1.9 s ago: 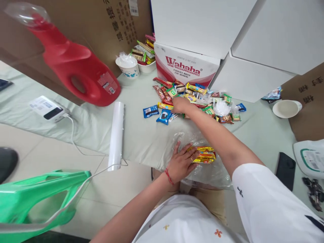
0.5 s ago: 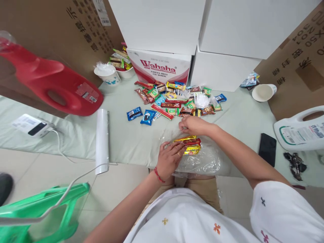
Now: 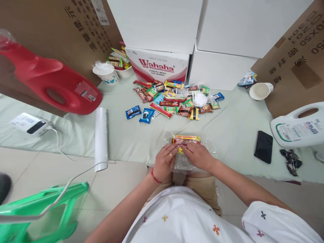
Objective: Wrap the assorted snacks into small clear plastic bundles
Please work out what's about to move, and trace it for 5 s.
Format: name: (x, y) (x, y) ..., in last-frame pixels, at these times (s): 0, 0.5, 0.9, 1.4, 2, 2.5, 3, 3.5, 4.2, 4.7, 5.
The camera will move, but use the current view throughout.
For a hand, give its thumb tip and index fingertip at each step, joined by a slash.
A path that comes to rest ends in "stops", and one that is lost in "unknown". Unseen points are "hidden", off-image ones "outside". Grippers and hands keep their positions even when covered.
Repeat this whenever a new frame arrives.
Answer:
clear plastic wrap sheet: (186, 153) (182, 155) (179, 156) (180, 156) (184, 156) (186, 156) (183, 152) (182, 148) (191, 143) (195, 143) (192, 144)
left hand: (174, 154)/(182, 147) (167, 141)/(172, 142) (155, 156)/(152, 145) (144, 149)/(140, 153) (177, 158)/(185, 153) (178, 158)/(186, 153) (176, 165)/(187, 154) (170, 152)/(172, 153) (185, 150)/(189, 141) stops
right hand: (185, 153)/(180, 147) (188, 151)/(180, 148) (186, 152)/(179, 150) (187, 153)/(179, 150) (199, 164)/(192, 158) (199, 163)/(193, 163) (189, 143)/(184, 141) (188, 143)/(184, 142) (201, 127)/(199, 127) (211, 122)/(207, 126) (200, 136)/(203, 139)

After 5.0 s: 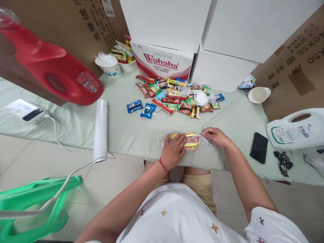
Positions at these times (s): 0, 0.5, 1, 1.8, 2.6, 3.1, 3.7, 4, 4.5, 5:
bundle of yellow and red snack bars: (185, 142) (180, 139) (183, 141) (185, 138) (185, 141) (186, 141) (186, 141) (187, 139) (189, 139) (195, 138)
clear plastic wrap sheet: (190, 142) (174, 140) (177, 143) (185, 139) hidden hidden hidden hidden hidden hidden
left hand: (186, 147)/(190, 138) (185, 147)/(190, 139) (165, 139)/(167, 129) (180, 139)/(181, 142) (184, 150)/(185, 138) (183, 152)/(186, 139) (179, 153)/(184, 142) (187, 154)/(189, 139) (187, 147)/(187, 138) (191, 140)/(196, 139)
right hand: (200, 133)/(202, 136) (188, 133)/(188, 136) (178, 148)/(182, 138) (181, 149)/(179, 140) (187, 157)/(188, 139) (194, 143)/(188, 134) (193, 145)/(187, 134) (190, 152)/(184, 139) (213, 144)/(211, 136) (197, 150)/(197, 141)

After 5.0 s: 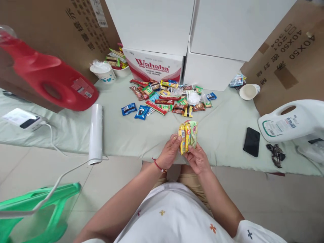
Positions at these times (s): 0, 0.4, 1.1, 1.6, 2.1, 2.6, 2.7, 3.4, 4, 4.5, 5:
bundle of yellow and red snack bars: (188, 136) (234, 123) (233, 102) (233, 87) stops
roll of plastic wrap: (96, 134) (96, 134) (96, 134) (96, 134) (96, 126) (91, 96) (79, 80) (181, 134) (181, 136) (174, 136) (176, 139)
clear plastic wrap sheet: hidden hidden hidden hidden hidden hidden hidden hidden (189, 134) (193, 138) (191, 141)
left hand: (182, 137)/(187, 136) (179, 140)/(180, 135) (167, 144)/(171, 137) (156, 135)/(158, 130) (92, 133)/(90, 138) (102, 123)/(88, 118) (106, 116)/(90, 111) (191, 140)/(179, 137) (178, 132)/(183, 135) (175, 129)/(175, 134) (180, 134)/(178, 135)
right hand: (189, 146)/(189, 138) (233, 123)/(235, 126) unknown

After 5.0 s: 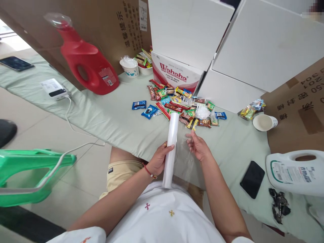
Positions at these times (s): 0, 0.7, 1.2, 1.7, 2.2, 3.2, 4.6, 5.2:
roll of plastic wrap: (171, 150) (170, 146) (163, 146) (152, 150) (146, 145) (149, 145) (146, 146) (145, 145)
clear plastic wrap sheet: (185, 157) (190, 148) (192, 148) (183, 156) (179, 154) stops
bunch of red snack bars: hidden hidden hidden hidden hidden (174, 106) (188, 129) (185, 142)
left hand: (176, 146)/(174, 146) (177, 146)/(172, 144) (170, 146)/(166, 144) (161, 140)/(157, 141) (152, 136)/(148, 134) (153, 136)/(150, 134) (151, 134)/(148, 133) (151, 134)/(148, 132)
right hand: (189, 131)/(186, 136) (205, 127)/(203, 133) (216, 132)/(214, 139) (211, 142)/(209, 147) (211, 144)/(209, 150) (184, 104)/(184, 103) (191, 133)/(188, 131) (189, 143)/(189, 142)

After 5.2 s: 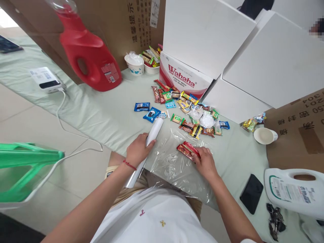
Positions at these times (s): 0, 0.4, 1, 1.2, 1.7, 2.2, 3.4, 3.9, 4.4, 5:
bunch of red snack bars: (188, 151) (184, 153) (191, 154) (182, 159) stops
red-brown snack packets: (158, 95) (158, 95) (158, 95) (158, 95) (158, 95) (153, 95) (146, 99) (168, 113) (182, 150) (180, 149)
right hand: (193, 153)/(192, 151) (185, 159)/(187, 154) (194, 160)/(193, 154) (184, 164)/(185, 154) (170, 121)/(170, 118) (154, 97)/(160, 96) (147, 103)/(153, 100) (169, 119)/(168, 117) (187, 157)/(183, 153) (176, 164)/(180, 147)

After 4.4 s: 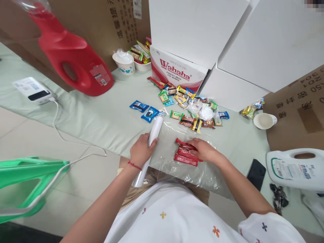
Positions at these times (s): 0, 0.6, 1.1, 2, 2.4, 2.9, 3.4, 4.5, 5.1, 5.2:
roll of plastic wrap: (149, 149) (150, 150) (150, 150) (149, 148) (150, 146) (149, 149) (148, 149) (99, 114) (97, 124) (97, 124)
long red snack bar: (156, 82) (156, 82) (156, 82) (153, 81) (171, 100) (190, 148) (196, 150) (194, 149) (189, 146) (185, 144)
left hand: (156, 138)/(151, 137) (156, 138)/(152, 137) (155, 138)/(152, 136) (154, 140)/(152, 138) (155, 139)/(151, 138) (156, 139)/(152, 137) (156, 139)/(148, 138) (110, 111)/(98, 111) (149, 127)/(149, 127) (166, 138)/(167, 136)
right hand: (191, 151)/(186, 147) (181, 159)/(183, 142) (187, 161)/(185, 146) (156, 84)/(159, 82) (174, 105)/(176, 103) (191, 158)/(193, 145) (173, 153)/(176, 139) (173, 154)/(175, 140) (193, 146)/(193, 136) (183, 158)/(185, 142)

